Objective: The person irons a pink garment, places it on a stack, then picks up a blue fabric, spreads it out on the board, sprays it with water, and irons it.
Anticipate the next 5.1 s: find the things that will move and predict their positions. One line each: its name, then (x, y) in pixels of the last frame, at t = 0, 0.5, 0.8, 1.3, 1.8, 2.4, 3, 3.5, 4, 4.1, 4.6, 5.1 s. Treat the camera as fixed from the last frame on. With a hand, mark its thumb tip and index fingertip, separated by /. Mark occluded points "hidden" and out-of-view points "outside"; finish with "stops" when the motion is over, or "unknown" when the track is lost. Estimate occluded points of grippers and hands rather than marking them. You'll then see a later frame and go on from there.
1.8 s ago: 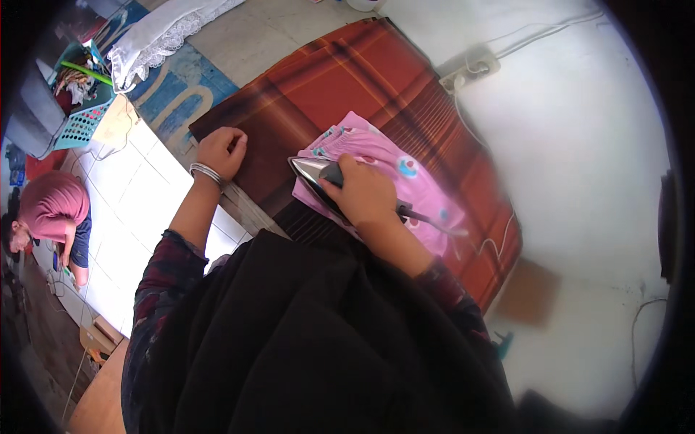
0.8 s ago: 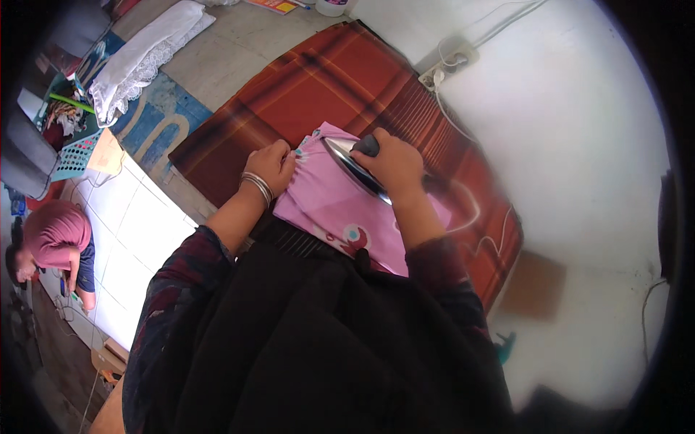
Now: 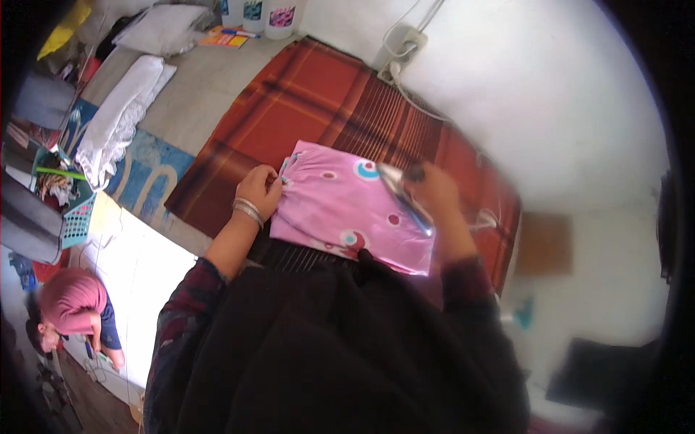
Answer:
clothes iron: (406, 194) (411, 200) (405, 187) (401, 252) (389, 241) (421, 192) (412, 190) (416, 190) (478, 195) (500, 198) (491, 199) hidden
pink garment with circle print: (353, 206) (353, 206) (353, 206) (353, 206) (353, 206) (353, 206) (353, 206) (353, 206) (353, 206) (354, 207) (345, 205) (380, 216)
left hand: (279, 181)/(276, 178) (302, 189)/(304, 163) (299, 189)/(302, 162) unknown
right hand: (403, 181)/(416, 174) (415, 193)/(429, 189) (403, 179)/(416, 171) (400, 252)/(417, 247) (386, 239)/(403, 233) (421, 185)/(432, 179) (411, 187)/(419, 172) (417, 186)/(426, 173) (485, 199)/(491, 189) (501, 199)/(506, 191) (503, 200)/(511, 197) (407, 205)/(412, 110)

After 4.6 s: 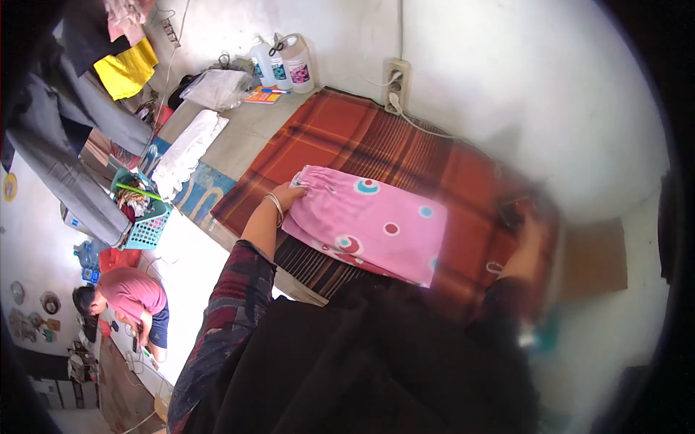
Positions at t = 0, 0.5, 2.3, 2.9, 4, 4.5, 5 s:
pink garment with circle print: (364, 225) (347, 212) (228, 87) (145, 143) (176, 148) (175, 145) (168, 146)
folded white lace-trimmed cloth: (189, 152) (189, 152) (206, 158) (196, 157) stops
left hand: (307, 190)/(305, 193) (324, 191)/(340, 163) (198, 154)/(200, 153) (141, 173)/(152, 164) (174, 168)/(165, 163) (165, 168)/(154, 164) (247, 237)/(245, 211)
right hand: (528, 208)/(540, 205) (347, 185)/(345, 115) (189, 50)/(200, 53) (159, 89)/(160, 92) (203, 125)/(205, 116) (298, 176)/(307, 165) (338, 272)/(347, 256)

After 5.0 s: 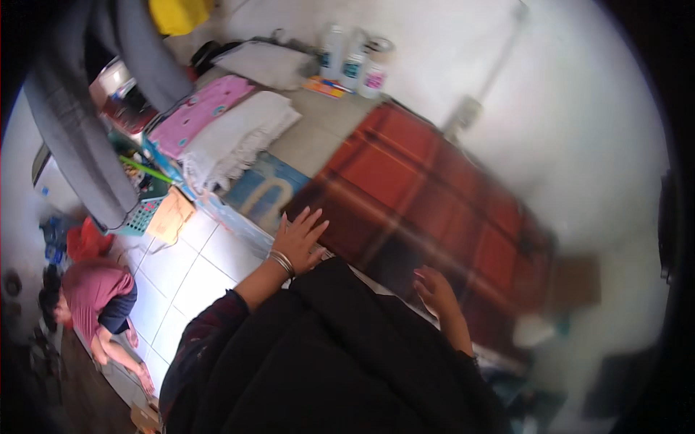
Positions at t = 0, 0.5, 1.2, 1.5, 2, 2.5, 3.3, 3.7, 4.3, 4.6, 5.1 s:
blue floral garment: hidden outside (545, 431) (519, 403) (467, 381) (506, 395) (522, 296) (522, 296) (522, 296) (426, 267) (438, 270)
dusty peach floral garment: hidden hidden hidden (508, 401) (508, 401) (508, 401) (567, 164) (437, 202) (508, 311) (481, 428) (487, 428)
left hand: (315, 246)/(315, 217) (329, 229)/(326, 213) (467, 305)/(475, 288) (495, 384)/(503, 373) (425, 245)/(437, 232) (473, 333)/(483, 356) outside (337, 17)/(356, 19) (427, 142)/(436, 139) (352, 210)/(353, 187) (362, 208)/(364, 192)
right hand: (420, 284)/(424, 270) (497, 426)/(509, 426) outside/(556, 430) outside outside/(496, 428) outside (645, 206)/(652, 186) (502, 247)/(509, 222) (584, 350)/(595, 341) (568, 409)/(577, 405) (559, 339)/(571, 337)

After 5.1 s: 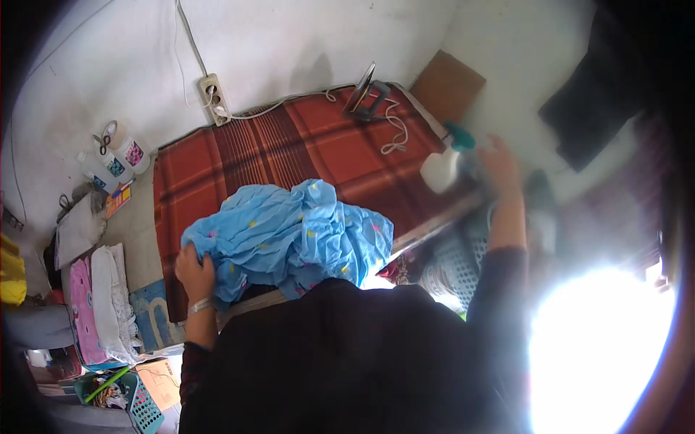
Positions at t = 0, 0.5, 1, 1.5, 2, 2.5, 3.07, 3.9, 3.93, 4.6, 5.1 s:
clothes iron: (366, 94) (366, 94) (366, 94) (366, 94) (370, 83) (362, 74) stops
blue floral garment: (288, 239) (297, 238) (294, 237) (285, 235) (266, 249) (264, 255) (269, 242) (260, 165) (254, 156) (225, 263) (208, 216)
dusty peach floral garment: (507, 271) (513, 266) (518, 260) hidden hidden hidden hidden hidden hidden hidden hidden
white spray bottle with green nozzle: (445, 164) (498, 158) (500, 237) hidden hidden hidden hidden hidden hidden hidden hidden
left hand: (207, 255)/(197, 243) (226, 280)/(218, 270) (216, 282)/(206, 273) (226, 283)/(214, 275) (230, 304)/(217, 296) (225, 310)/(212, 302) (223, 299)/(206, 290) (71, 236)/(61, 211) (72, 224)/(52, 198) (66, 240)/(57, 180) (81, 242)/(97, 201)
right hand: (479, 149)/(490, 135) (519, 145)/(530, 144) (518, 218)/(523, 213) (393, 104)/(397, 94) (379, 82)/(383, 80) (372, 113)/(373, 115) (392, 116)/(395, 112) (374, 41)/(366, 42) (376, 30)/(368, 31) (259, 263)/(248, 232) (346, 91)/(342, 80)

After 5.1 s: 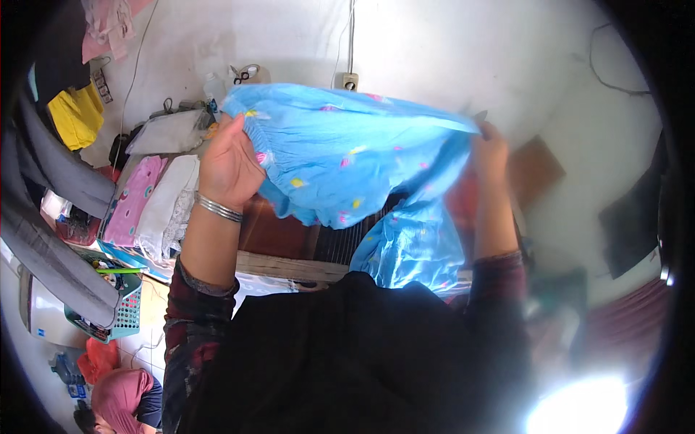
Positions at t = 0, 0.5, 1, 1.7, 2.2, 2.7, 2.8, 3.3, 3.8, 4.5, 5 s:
blue floral garment: (358, 157) (370, 172) (355, 199) (364, 208) (349, 227) (374, 232) (385, 234) (371, 196) (284, 201) (380, 103) (335, 198)
left hand: (232, 115)/(264, 99) (271, 123)/(285, 112) (342, 134)/(347, 135) (321, 256)/(314, 204) (313, 281)/(320, 221) (319, 302)/(326, 287) (327, 308)/(330, 301) (319, 80)/(346, 84) unknown
right hand: (466, 132)/(466, 123) (480, 121)/(484, 122) (356, 172)/(358, 156) (490, 166)/(490, 155) (466, 233)/(461, 233) (483, 230)/(476, 219) (485, 217)/(476, 204) (350, 212)/(358, 193) (437, 243)/(441, 237) (536, 103)/(535, 94) (417, 245)/(417, 222)

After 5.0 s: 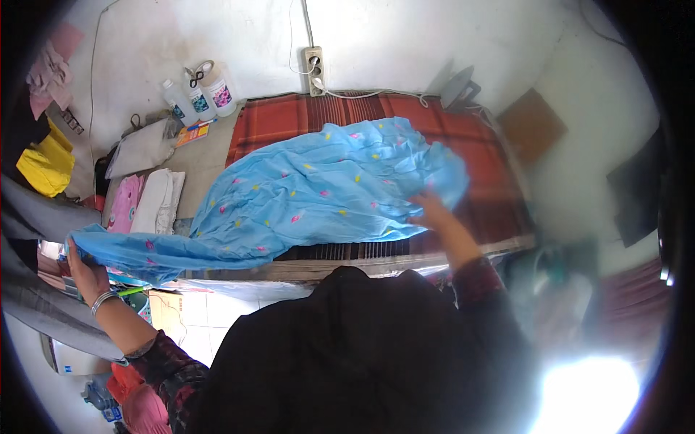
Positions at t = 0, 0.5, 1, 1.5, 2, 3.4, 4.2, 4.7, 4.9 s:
blue floral garment: (309, 190) (425, 237) (354, 205) (377, 204) (374, 197) (537, 192) (452, 64) (401, 134) (390, 142)
left hand: (69, 240)/(78, 231) (64, 259)/(73, 247) (103, 263)/(111, 253) (139, 287)/(143, 284) (145, 318)/(146, 323) (71, 269)/(65, 268) (115, 85)/(121, 81) (195, 179)/(197, 184) (241, 173)/(241, 182)
right hand: (414, 222)/(410, 198) (598, 180)/(597, 171) (480, 130)/(481, 116) (450, 171)/(456, 167) (452, 149)/(451, 152) (643, 180)/(640, 177) (619, 124)/(616, 120) (565, 179)/(564, 177) (565, 173)/(564, 169)

